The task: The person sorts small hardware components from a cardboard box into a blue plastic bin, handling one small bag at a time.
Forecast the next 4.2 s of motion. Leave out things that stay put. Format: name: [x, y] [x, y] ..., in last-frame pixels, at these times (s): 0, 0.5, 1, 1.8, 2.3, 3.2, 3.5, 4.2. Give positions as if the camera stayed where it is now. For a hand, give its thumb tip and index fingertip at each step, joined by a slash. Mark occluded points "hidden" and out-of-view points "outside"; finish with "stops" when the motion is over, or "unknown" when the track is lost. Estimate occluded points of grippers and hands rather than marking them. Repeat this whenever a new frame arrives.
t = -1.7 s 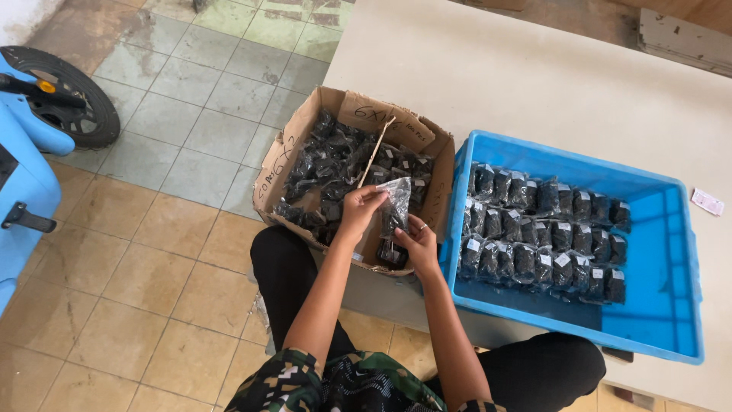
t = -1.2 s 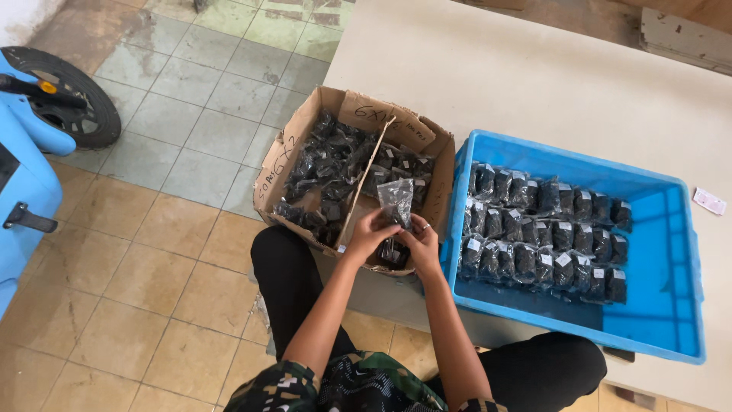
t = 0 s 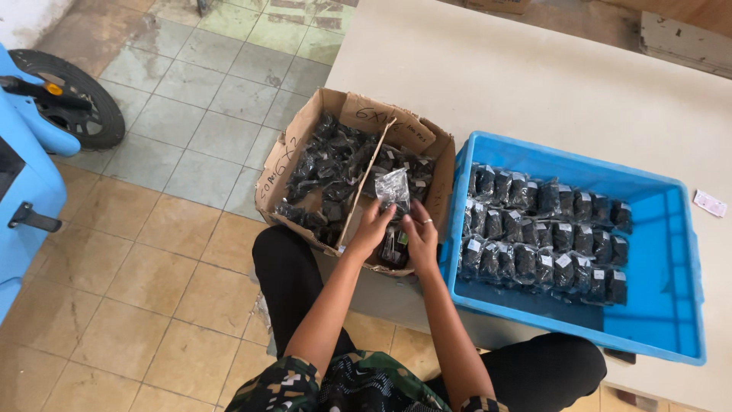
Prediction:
clear plastic bag of black hardware: [393, 195] [393, 218] [392, 224] [392, 241] [397, 230] [395, 229] [390, 235] [378, 221]
left hand: [392, 207]/[389, 195] [386, 206]/[385, 203] [398, 230]/[386, 230] [381, 228]/[378, 226] [408, 242]/[399, 215] [401, 242]/[389, 225] [398, 246]/[389, 227] [386, 236]/[373, 220]
right hand: [406, 216]/[415, 199] [402, 234]/[407, 217] [397, 220]/[396, 218] [399, 230]/[403, 224] [416, 215]/[414, 213] [388, 229]/[401, 221] [389, 222]/[394, 222] [388, 244]/[393, 242]

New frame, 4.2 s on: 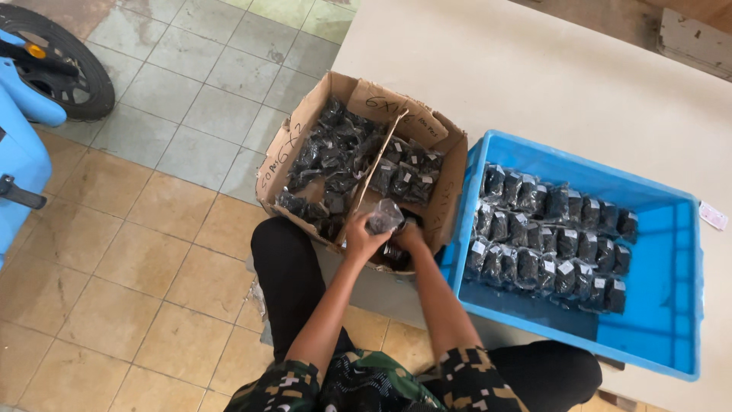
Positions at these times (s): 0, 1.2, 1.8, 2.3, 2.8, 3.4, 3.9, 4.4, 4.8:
clear plastic bag of black hardware: [383, 219] [382, 224] [391, 233] [387, 238] [391, 238] [393, 234] [393, 230] [400, 216] [397, 214]
small white paper label: hidden [422, 209] [406, 226] hidden hidden [386, 238] [389, 230] [395, 217] [390, 216]
left hand: [391, 234]/[378, 217] [391, 233]/[382, 217] [398, 241]/[387, 222] [392, 244]/[387, 227] [397, 249]/[387, 228] [396, 240]/[388, 226] [396, 245]/[386, 220] [402, 232]/[393, 210] [397, 228]/[386, 207]
right hand: [389, 239]/[394, 237] [420, 215]/[426, 214] [412, 227]/[414, 223] [394, 239]/[400, 237] [384, 268]/[402, 249] [391, 240]/[401, 242] [393, 225]/[399, 236] [397, 218]/[404, 216] [391, 219]/[405, 214]

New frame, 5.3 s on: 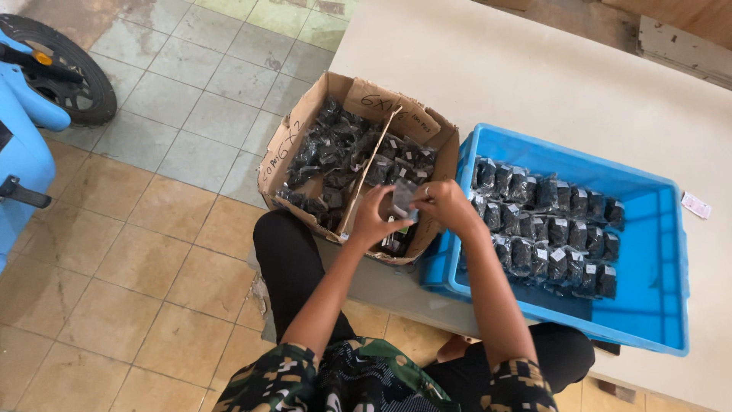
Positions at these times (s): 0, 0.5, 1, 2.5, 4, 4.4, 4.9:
clear plastic bag of black hardware: [403, 201] [411, 204] [417, 207] [414, 205] [393, 198] [391, 196] [383, 196]
small white paper label: [395, 208] [403, 217] [416, 219] hidden [389, 202] [388, 198] [381, 199]
blue and silver stapler: [387, 240] [387, 240] [387, 240] [387, 240] [387, 240] [391, 237] [403, 215]
left hand: [411, 227]/[393, 189] [408, 197]/[405, 201] [411, 193]/[411, 197] [407, 197]/[408, 194] [385, 186]/[387, 186] [383, 186]/[386, 185] [377, 186]/[379, 187]
right hand: [411, 206]/[413, 203] [426, 205]/[426, 188] [441, 185]/[448, 182] [431, 197]/[431, 196] [410, 189]/[409, 196] [390, 229]/[393, 221] [398, 212]/[405, 206]

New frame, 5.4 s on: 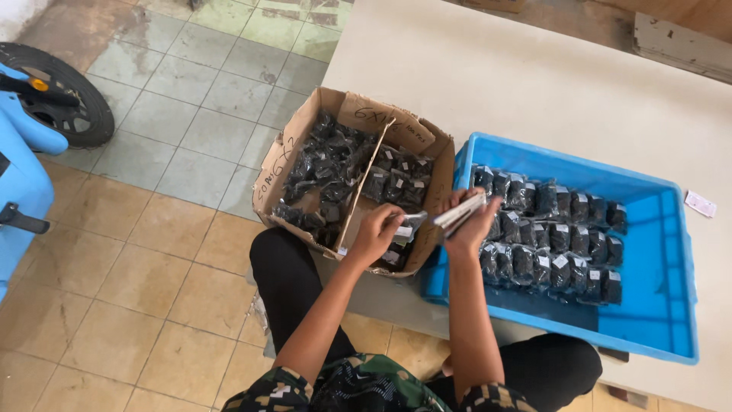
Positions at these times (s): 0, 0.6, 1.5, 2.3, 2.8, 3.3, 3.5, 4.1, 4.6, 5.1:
clear plastic bag of black hardware: [406, 227] [408, 238] [402, 234] [404, 236] [409, 244] [408, 244] [409, 245] [397, 231] [391, 228] [397, 225]
small white paper label: [404, 231] [408, 245] [397, 237] [403, 243] [408, 247] [407, 247] [408, 250] [394, 231] [390, 226] [395, 222]
blue and silver stapler: [460, 212] [430, 216] [458, 224] [431, 222] [432, 227] [432, 223] [432, 223] [429, 223] hidden hidden
left hand: [401, 214]/[405, 216] [410, 229]/[411, 232] [394, 222]/[397, 222] [402, 228]/[406, 223] [406, 234]/[412, 230] [409, 232]/[415, 230] [409, 234]/[416, 233] [389, 217]/[391, 214] [382, 211]/[382, 210] [398, 234]/[391, 228]
right hand: [501, 202]/[470, 198] [462, 195]/[438, 206] [463, 196]/[458, 208] [476, 203]/[438, 209] [469, 218]/[433, 221] [465, 210]/[431, 219] [466, 209]/[432, 218] [445, 204]/[442, 208] [394, 241]/[401, 222] [397, 235]/[405, 220]

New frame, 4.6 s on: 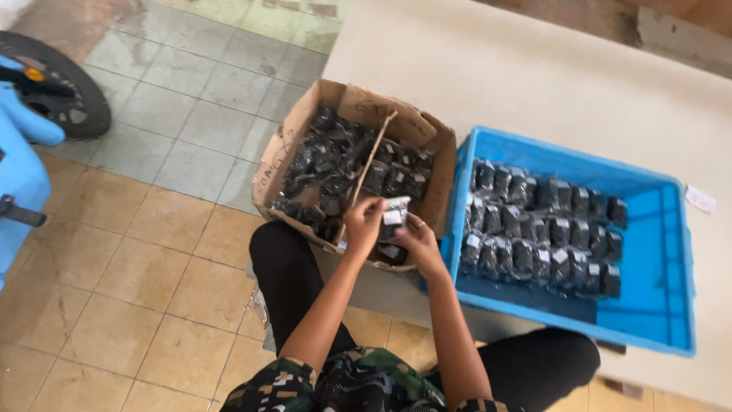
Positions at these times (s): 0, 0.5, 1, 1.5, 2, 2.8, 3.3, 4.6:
clear plastic bag of black hardware: [393, 219] [399, 216] [392, 212] [379, 208] [388, 213] [403, 203] [401, 192] [382, 159]
small white paper label: [392, 217] [397, 214] [390, 210] hidden hidden [402, 201] [400, 189] hidden
left hand: [384, 202]/[384, 201] [400, 225]/[392, 219] [395, 222]/[383, 212] [388, 206]/[386, 208] [397, 217]/[393, 221] [407, 216]/[399, 204] [398, 201]/[392, 194] [377, 161]/[384, 151]
right hand: [396, 232]/[403, 214] [399, 226]/[407, 212] [394, 223]/[404, 214] [399, 225]/[406, 211] [392, 224]/[392, 211] [409, 210]/[403, 214] [403, 208]/[411, 195] [385, 164]/[393, 152]

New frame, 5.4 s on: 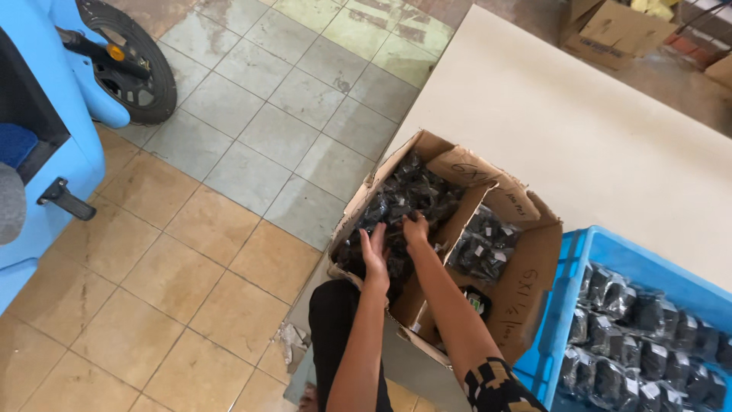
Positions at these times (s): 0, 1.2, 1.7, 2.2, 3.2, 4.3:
clear plastic bag of black hardware: [409, 216] [414, 248] [512, 331] [536, 355] [556, 349] [521, 364]
left hand: [359, 231]/[379, 221] [418, 255]/[401, 237] [516, 352]/[516, 323] [544, 348]/[538, 344] [551, 359]/[544, 344] [526, 353]/[526, 351]
right hand: [397, 214]/[407, 210] [434, 283]/[434, 285] [538, 328]/[535, 320] [551, 357]/[552, 346] [543, 362]/[539, 363] [536, 346]/[534, 345]

